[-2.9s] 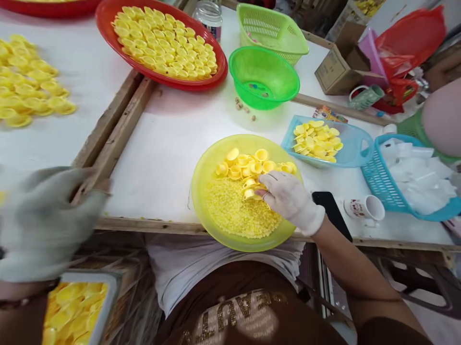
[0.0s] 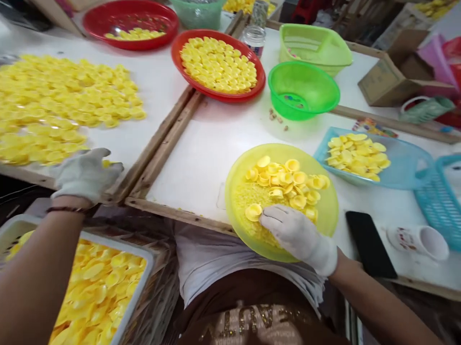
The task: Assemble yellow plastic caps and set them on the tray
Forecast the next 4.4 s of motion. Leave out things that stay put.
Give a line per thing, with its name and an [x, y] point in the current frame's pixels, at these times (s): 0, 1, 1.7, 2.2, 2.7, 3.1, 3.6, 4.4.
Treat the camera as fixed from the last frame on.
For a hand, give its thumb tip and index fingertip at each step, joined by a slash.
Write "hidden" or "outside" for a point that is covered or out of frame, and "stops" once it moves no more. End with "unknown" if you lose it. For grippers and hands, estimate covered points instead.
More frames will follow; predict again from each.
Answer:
yellow plastic cap: [254, 212] [263, 208] [262, 205] [137, 147] [133, 155] [130, 159] stops
yellow plastic cap: hidden hidden hidden [270, 200] [257, 214] [261, 212] [265, 209] [259, 207]
right hand: [273, 222]/[265, 227] [284, 215]/[274, 212] [291, 207]/[278, 202] [277, 199]/[273, 202] [274, 236]/[279, 227] [280, 230]/[273, 226] [281, 220]/[275, 216] [299, 216]/[295, 213]

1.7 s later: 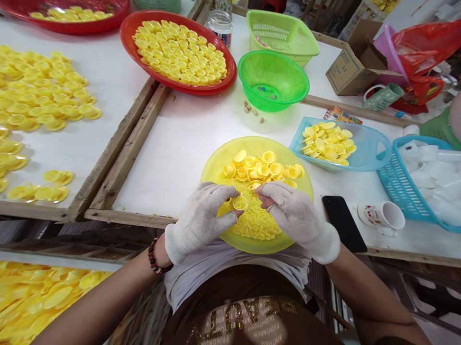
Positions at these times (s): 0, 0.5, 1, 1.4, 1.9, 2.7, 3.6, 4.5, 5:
yellow plastic cap: [240, 202] [85, 154] [84, 163] [83, 168] stops
yellow plastic cap: hidden [248, 196] [236, 211] [239, 209] [243, 206] [236, 204] [186, 207] hidden hidden
left hand: [240, 209]/[237, 197] [103, 154]/[96, 155] [138, 166]/[134, 156] [234, 214]/[235, 208] [240, 212]/[240, 202] [234, 210]/[234, 199] [183, 214]/[177, 200] unknown
right hand: [266, 201]/[253, 198] [253, 194]/[250, 198] [254, 232]/[259, 221] [259, 225]/[253, 222] [257, 215]/[251, 212] [276, 208]/[272, 206] [250, 216]/[246, 223] unknown

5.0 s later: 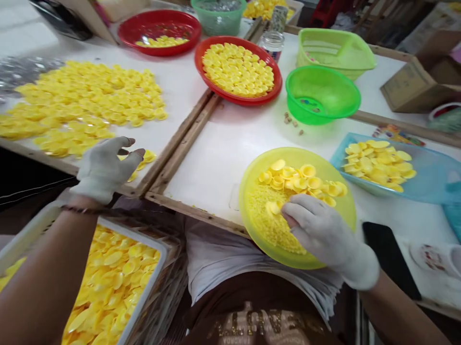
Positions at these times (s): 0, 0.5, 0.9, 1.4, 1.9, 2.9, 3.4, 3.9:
yellow plastic cap: [274, 207] [275, 197] [281, 205] [288, 207] [289, 208] [190, 187] [146, 177] [146, 177]
left hand: [164, 155]/[160, 146] [272, 204]/[275, 191] [272, 208]/[278, 200] [279, 210]/[284, 201] [283, 213]/[287, 201] unknown
right hand: [291, 215]/[285, 220] [289, 208]/[286, 204] [290, 226]/[284, 224] [303, 219]/[298, 220] [309, 217]/[302, 216] [297, 221]/[292, 221] [296, 230]/[287, 227] [300, 216]/[292, 210]

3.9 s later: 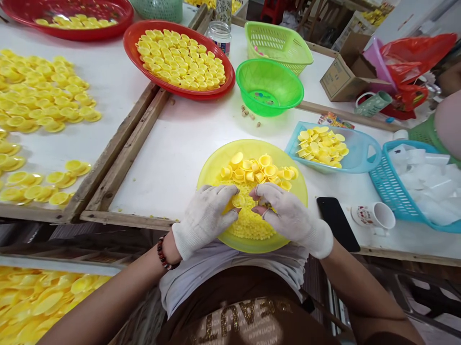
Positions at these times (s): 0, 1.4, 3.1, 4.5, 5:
yellow plastic cap: [238, 200] [249, 198] hidden hidden hidden
yellow plastic cap: hidden hidden [236, 198] [222, 188] hidden
left hand: [234, 208]/[237, 195] [245, 204]/[250, 188] [106, 148]/[105, 140] [225, 195]/[220, 181] unknown
right hand: [257, 207]/[248, 202] [260, 201]/[248, 192] [246, 206]/[241, 204] [270, 204]/[267, 206] [267, 202]/[269, 208]

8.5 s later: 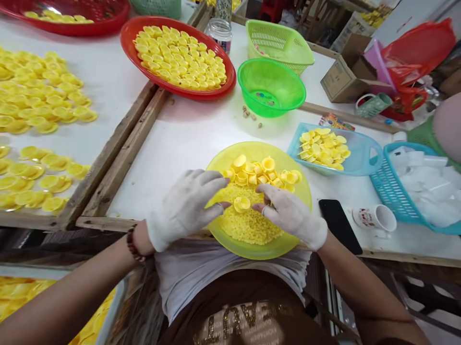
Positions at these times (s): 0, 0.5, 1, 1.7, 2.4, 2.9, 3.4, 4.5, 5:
yellow plastic cap: [241, 204] [245, 203] [247, 200] [250, 207] [249, 206] [139, 168] hidden [81, 155] [81, 155]
yellow plastic cap: hidden hidden hidden hidden hidden [264, 189] [239, 209] [244, 207] [245, 200]
left hand: [228, 202]/[228, 184] [239, 208]/[241, 199] [244, 206]/[243, 198] [246, 213]/[246, 205] [247, 212]/[249, 200] [146, 170]/[142, 162] unknown
right hand: [256, 206]/[255, 196] [261, 219]/[253, 220] [261, 218]/[256, 216] [267, 212]/[261, 213] [273, 214]/[270, 216] [258, 189]/[260, 194] [264, 222]/[265, 217] [266, 221]/[264, 224] [264, 204]/[256, 204]

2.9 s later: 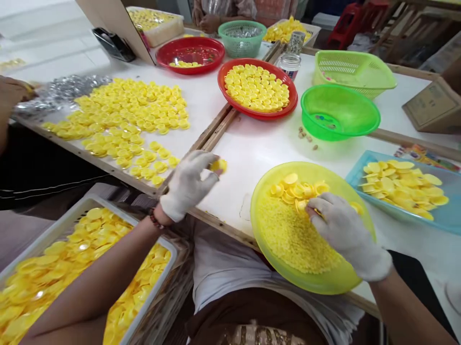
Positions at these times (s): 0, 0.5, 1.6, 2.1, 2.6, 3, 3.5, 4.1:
yellow plastic cap: [218, 166] hidden [182, 150] stops
yellow plastic cap: [314, 210] [284, 222] [289, 222] [294, 216] [292, 219] [283, 215] [270, 198] [280, 211]
right hand: [309, 208]/[310, 215] [310, 244]/[311, 240] [311, 245]/[308, 247] [317, 225]/[308, 222] [306, 233]/[297, 231] [307, 231]/[300, 231] [319, 243]/[313, 244] [281, 216]/[286, 205]

